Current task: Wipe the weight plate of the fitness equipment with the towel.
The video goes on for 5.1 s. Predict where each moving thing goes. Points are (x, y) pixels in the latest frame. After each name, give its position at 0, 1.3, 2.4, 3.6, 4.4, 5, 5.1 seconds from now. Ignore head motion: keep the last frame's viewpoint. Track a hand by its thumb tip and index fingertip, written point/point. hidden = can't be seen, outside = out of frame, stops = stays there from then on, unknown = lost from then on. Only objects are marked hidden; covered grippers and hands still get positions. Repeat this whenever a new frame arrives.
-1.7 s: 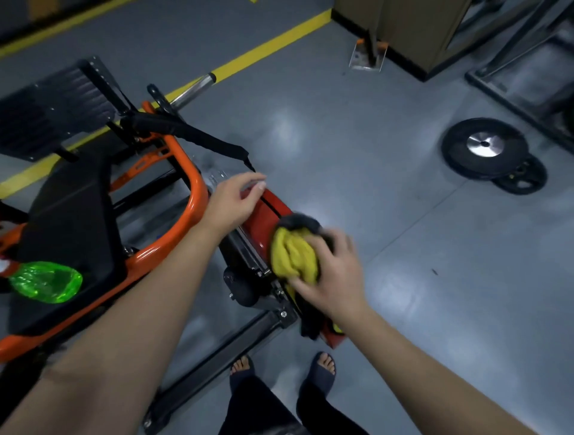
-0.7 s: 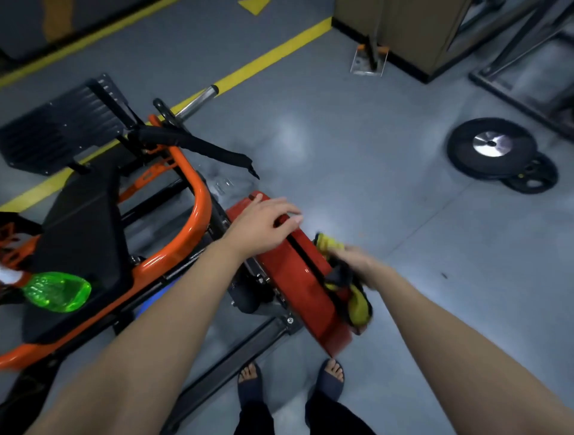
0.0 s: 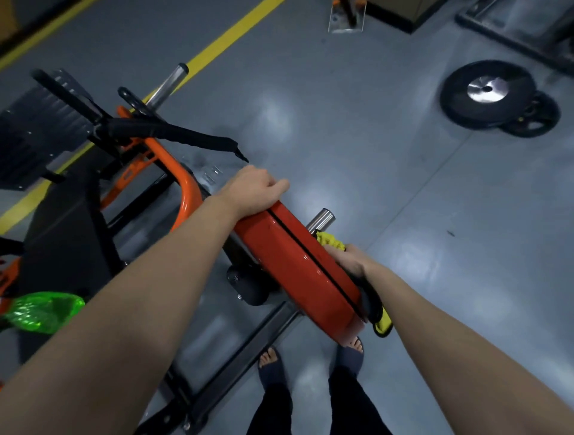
yellow and black towel: (363, 285) outside (25, 300) (8, 298) outside (217, 262) (235, 259)
green spray bottle: (40, 311) (40, 311) (215, 340) (143, 319) (49, 298) stops
red weight plate: (300, 269) (283, 250) (283, 250) (283, 250) (283, 250) (288, 260) (292, 260)
left hand: (282, 182)/(262, 205) outside (9, 264)/(31, 274) outside/(21, 256) outside (177, 231)/(216, 240) (198, 226)/(209, 244)
right hand: (323, 246)/(324, 257) outside/(1, 262) (179, 296)/(188, 303) (88, 291)/(102, 288) outside/(21, 280) (224, 260)/(259, 209) (245, 274)/(268, 219)

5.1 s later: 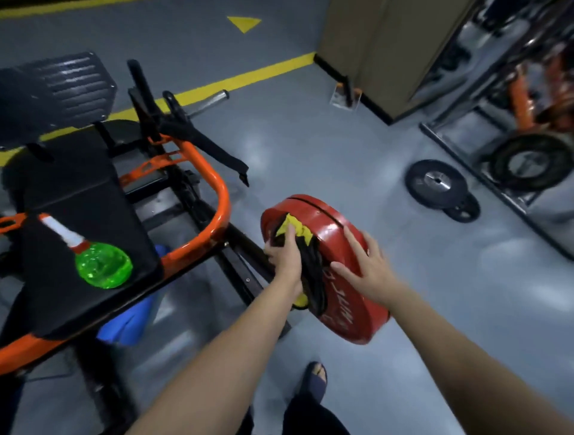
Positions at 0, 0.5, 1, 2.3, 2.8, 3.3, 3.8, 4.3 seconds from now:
left hand: (289, 222)/(273, 241) (297, 227)/(280, 226) (281, 224)/(260, 236) (284, 229)/(283, 240) (281, 216)/(270, 227) (285, 222)/(284, 235) (294, 221)/(290, 234) (285, 222)/(268, 233)
right hand: (333, 263)/(345, 228) (310, 230)/(318, 202) (327, 257)/(337, 226) (284, 199)/(293, 195) (315, 236)/(314, 221) (283, 208)/(292, 193) (318, 232)/(322, 214) (306, 222)/(316, 198)

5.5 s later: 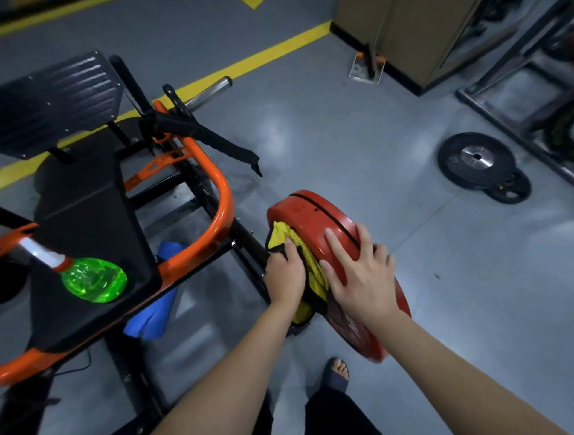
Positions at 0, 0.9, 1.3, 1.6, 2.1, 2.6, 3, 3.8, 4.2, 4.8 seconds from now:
yellow and black towel: (305, 267) (316, 285) (330, 293) (315, 280) (339, 304) (323, 282) (333, 314) outside (57, 340) (290, 246)
green spray bottle: (87, 276) (87, 276) (87, 276) (87, 276) (87, 276) (87, 276) (87, 276) (86, 278) (131, 286) (348, 261)
left hand: (285, 238)/(295, 254) (295, 249)/(290, 256) (313, 268)/(315, 289) (292, 247)/(295, 259) (323, 278)/(325, 302) (302, 255)/(301, 265) (314, 277)/(317, 288) outside (8, 319)/(45, 307) (271, 212)/(273, 209)
right hand: (325, 260)/(333, 231) (336, 276)/(339, 243) (291, 218)/(297, 198) (303, 242)/(311, 207) (297, 222)/(303, 200) (331, 270)/(343, 231) (313, 247)/(328, 211) (11, 283)/(44, 229) (77, 262)/(92, 260) (339, 227)/(311, 219)

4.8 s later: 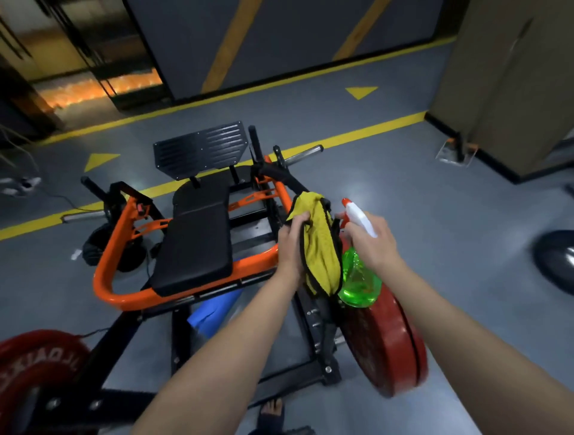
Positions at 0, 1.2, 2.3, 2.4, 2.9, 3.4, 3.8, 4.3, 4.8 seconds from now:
yellow and black towel: (319, 242) (380, 260) (306, 216) (261, 216) (151, 251) (139, 258) (158, 253) (235, 224) (400, 233)
green spray bottle: (360, 267) (485, 365) (394, 261) (346, 251) (207, 249) (203, 251) (211, 249) (204, 252) (204, 252)
left hand: (311, 213)/(316, 219) (381, 246)/(361, 236) (283, 188)/(269, 196) (233, 187)/(233, 196) (124, 231)/(137, 226) (111, 243)/(124, 233) (132, 233)/(147, 231) (219, 196)/(229, 198) (396, 173)/(392, 208)
right hand: (348, 229)/(335, 225) (462, 317)/(467, 330) (377, 218)/(364, 215) (326, 214)/(315, 207) (183, 227)/(189, 215) (176, 242)/(198, 224) (194, 250)/(210, 224) (252, 190)/(248, 199) (401, 211)/(405, 193)

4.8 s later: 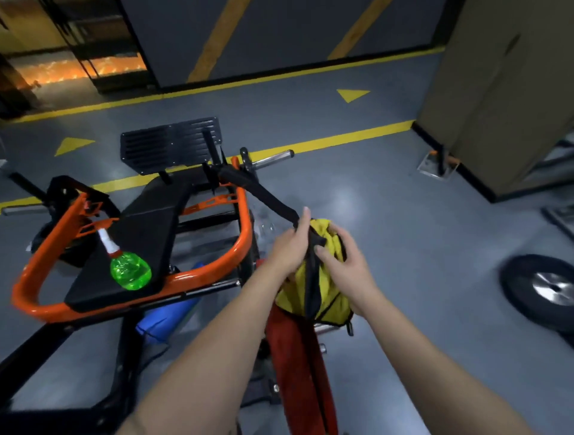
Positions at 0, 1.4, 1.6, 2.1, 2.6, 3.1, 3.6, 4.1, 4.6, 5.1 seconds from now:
yellow and black towel: (316, 274) (309, 285) (333, 362) (322, 339) (325, 339) (330, 375) (339, 392) (331, 357) (323, 330) (318, 311)
red weight plate: (300, 363) (298, 337) (293, 337) (297, 338) (300, 343) (299, 342) (298, 345) (303, 345) (301, 345) (299, 341)
left hand: (313, 206)/(317, 240) (299, 262)/(288, 250) (296, 261)/(288, 251) (298, 265)/(288, 251) (313, 268)/(281, 257) (303, 282)/(285, 259) (298, 268)/(283, 254) (306, 289)/(284, 265) (315, 273)/(276, 256) (296, 268)/(284, 254)
right hand: (318, 248)/(327, 226) (303, 266)/(298, 269) (320, 331)/(314, 329) (313, 308)/(308, 303) (314, 304)/(311, 312) (320, 337)/(316, 347) (327, 351)/(324, 360) (322, 321)/(315, 325) (315, 294)/(311, 302) (312, 281)/(309, 291)

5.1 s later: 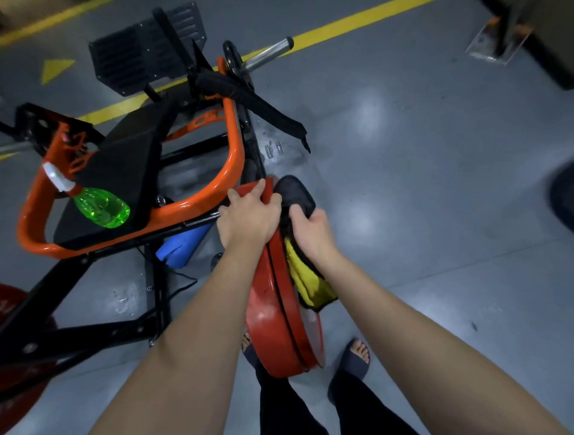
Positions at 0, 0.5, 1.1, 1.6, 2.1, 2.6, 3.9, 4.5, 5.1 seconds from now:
yellow and black towel: (301, 247) (303, 258) (317, 304) (303, 259) (298, 243) (307, 271) (313, 284) (326, 327) (313, 300)
left hand: (273, 195)/(261, 178) (273, 193)/(260, 178) (273, 174)/(256, 168) (277, 208)/(252, 186) (272, 181)/(257, 176) (269, 152)/(249, 156) (290, 189)/(251, 174) (273, 204)/(255, 183) (272, 191)/(262, 183)
right hand: (294, 211)/(289, 224) (297, 220)/(290, 233) (306, 262)/(300, 272) (297, 214)/(289, 229) (292, 199)/(285, 206) (299, 221)/(303, 213) (300, 230)/(292, 248) (306, 271)/(307, 294) (304, 250)/(299, 269)

